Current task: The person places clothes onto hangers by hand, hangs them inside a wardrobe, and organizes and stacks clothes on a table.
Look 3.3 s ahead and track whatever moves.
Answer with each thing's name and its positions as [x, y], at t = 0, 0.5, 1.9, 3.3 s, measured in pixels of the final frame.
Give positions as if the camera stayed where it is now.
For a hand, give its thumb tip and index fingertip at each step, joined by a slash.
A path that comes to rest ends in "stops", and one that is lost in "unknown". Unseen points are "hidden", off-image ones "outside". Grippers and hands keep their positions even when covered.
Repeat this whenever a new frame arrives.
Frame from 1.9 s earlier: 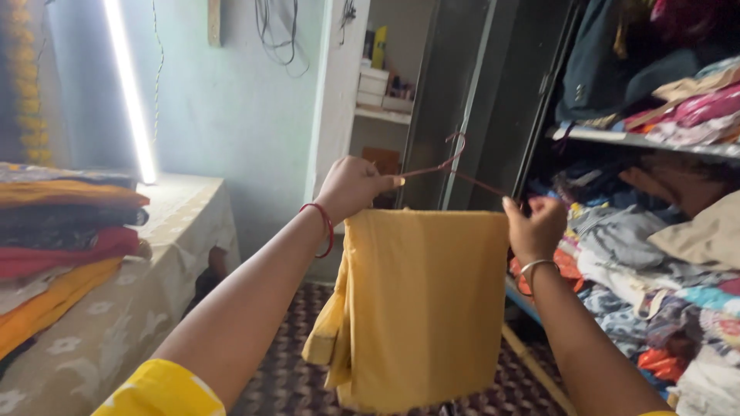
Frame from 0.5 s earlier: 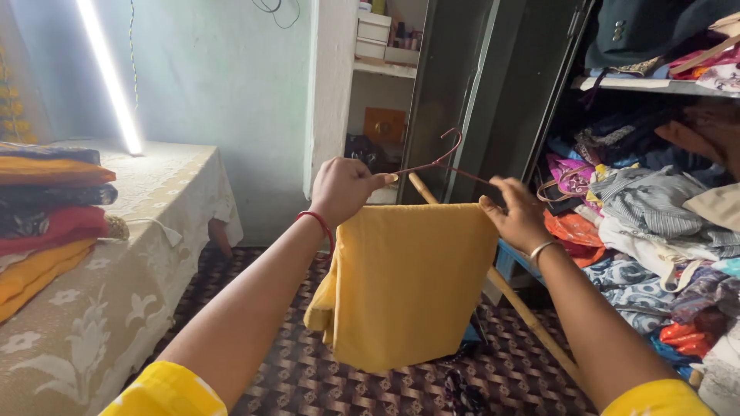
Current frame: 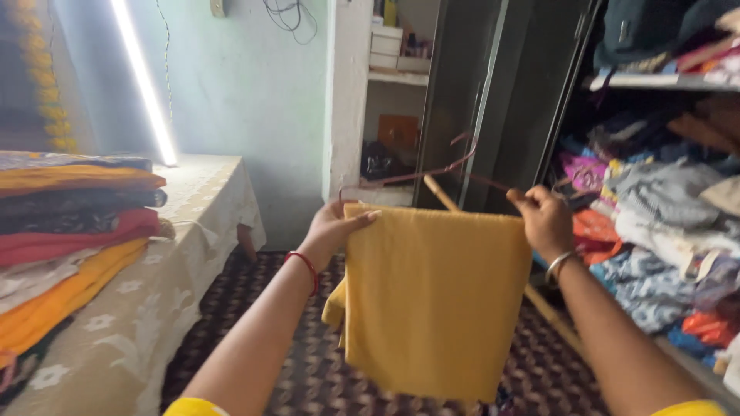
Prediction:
mustard yellow folded saree: [430, 300] [436, 290] [410, 249] [419, 262]
pink wire hanger: [445, 172] [459, 172] [440, 90] [426, 211]
left hand: [375, 215]/[366, 208] [359, 250]/[329, 239] [361, 219]/[318, 182] [400, 220]/[395, 223]
right hand: [506, 192]/[523, 210] [514, 201]/[535, 223] [517, 122]/[530, 150] [472, 230]/[481, 238]

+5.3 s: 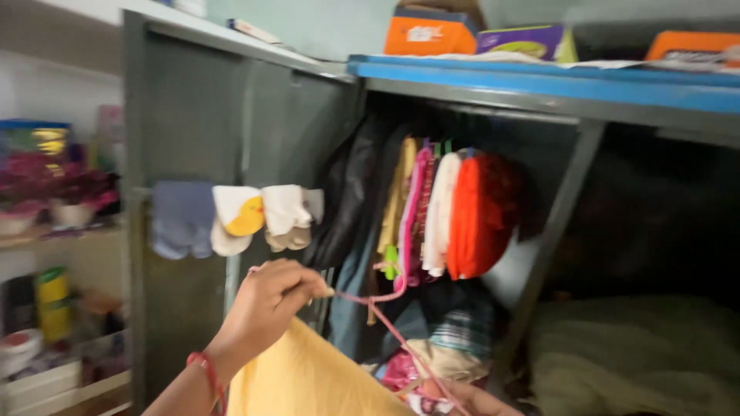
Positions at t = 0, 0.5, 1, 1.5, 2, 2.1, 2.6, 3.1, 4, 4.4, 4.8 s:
mustard yellow folded saree: [303, 379] [446, 308] [505, 258] [495, 233] [488, 224] [488, 230] [501, 237] [516, 203] stops
pink wire hanger: [370, 303] [492, 221] [558, 169] [529, 132] [503, 114] [504, 114] [518, 108] hidden hidden hidden hidden
left hand: [313, 292]/[317, 292] [437, 212]/[435, 209] [473, 199]/[479, 171] [475, 182]/[475, 165] [457, 181]/[465, 158] [455, 183]/[465, 158] [453, 198]/[464, 164] [330, 336]/[322, 300] outside outside outside

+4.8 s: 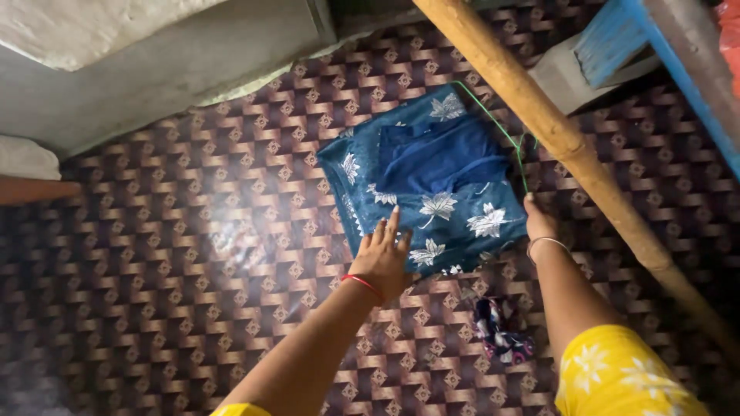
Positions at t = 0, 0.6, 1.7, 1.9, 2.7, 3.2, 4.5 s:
green wire hanger: [511, 141] [426, 146] hidden hidden hidden hidden hidden
left hand: [416, 273]/[408, 227] [405, 272]/[371, 209] unknown
right hand: [528, 198]/[533, 205] [461, 244]/[455, 230] unknown

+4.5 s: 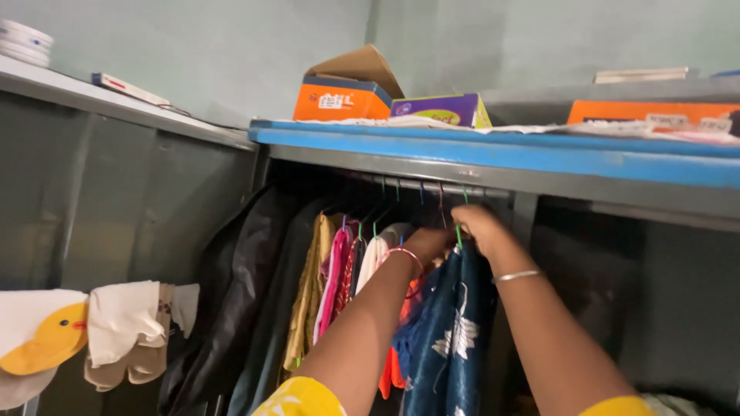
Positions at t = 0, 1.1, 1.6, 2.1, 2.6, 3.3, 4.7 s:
blue saree with silver leaf print: [449, 335] [460, 343] [427, 335] [440, 323] [441, 310] [395, 298] hidden
green wire hanger: [460, 225] [455, 228] [434, 223] [449, 218] [432, 202] hidden hidden
left hand: [459, 227]/[452, 254] [420, 231]/[414, 233] [414, 221]/[409, 223] [403, 222]/[402, 220] [377, 244]/[368, 222] outside unknown
right hand: [454, 217]/[455, 223] [451, 219]/[451, 226] [445, 224]/[438, 233] [427, 229]/[449, 228] [434, 240]/[459, 244] outside outside

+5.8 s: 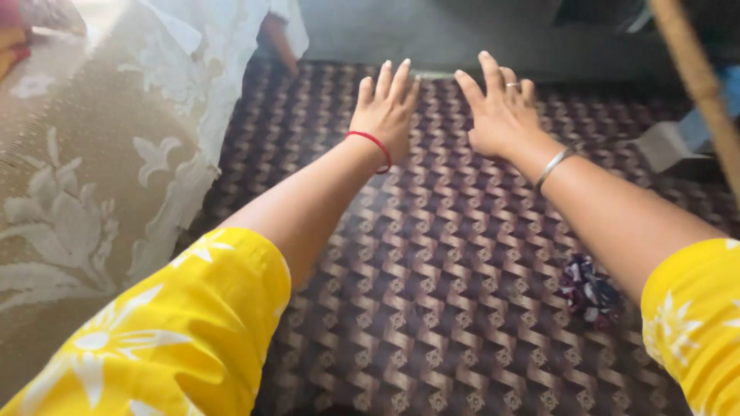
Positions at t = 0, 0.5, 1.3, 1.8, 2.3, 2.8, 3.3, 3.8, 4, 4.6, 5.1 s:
dark patterned saree with orange border: hidden outside outside outside outside outside outside outside [461, 66] [514, 124] [449, 198]
blue wire hanger: hidden hidden hidden hidden hidden hidden hidden hidden outside outside [405, 213]
left hand: [401, 134]/[414, 74] [403, 48]/outside unknown
right hand: [477, 131]/[463, 71] [573, 8]/outside unknown

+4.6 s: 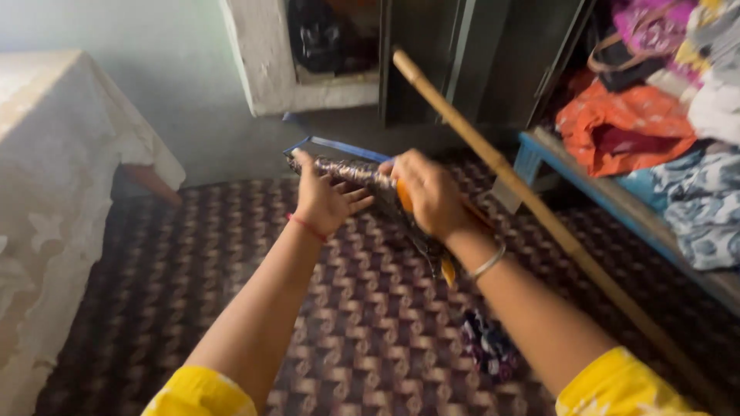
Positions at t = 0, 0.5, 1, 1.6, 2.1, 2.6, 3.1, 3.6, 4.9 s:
dark patterned saree with orange border: [387, 202] [356, 275] [343, 298] [349, 302] [340, 303] [359, 302] [332, 305] [316, 314] [338, 304]
blue wire hanger: [330, 143] [296, 315] [257, 334] [273, 327] [273, 327] [273, 327] [281, 321] [287, 316] [334, 293]
left hand: [298, 156]/[335, 176] [279, 311]/[304, 314] [289, 345]/[288, 347] [292, 348]/[262, 332] [320, 347]/[308, 329] [298, 317]/[309, 319] [254, 326]/[248, 321] [210, 338]/[202, 338] [260, 330]/[260, 315]
right hand: [402, 174]/[396, 181] [352, 365]/[351, 346] [386, 310]/[394, 295] [407, 303]/[434, 295] [400, 299]/[411, 292] [340, 353]/[326, 341] [353, 327]/[352, 321] [336, 373]/[330, 346] [372, 338]/[378, 332]

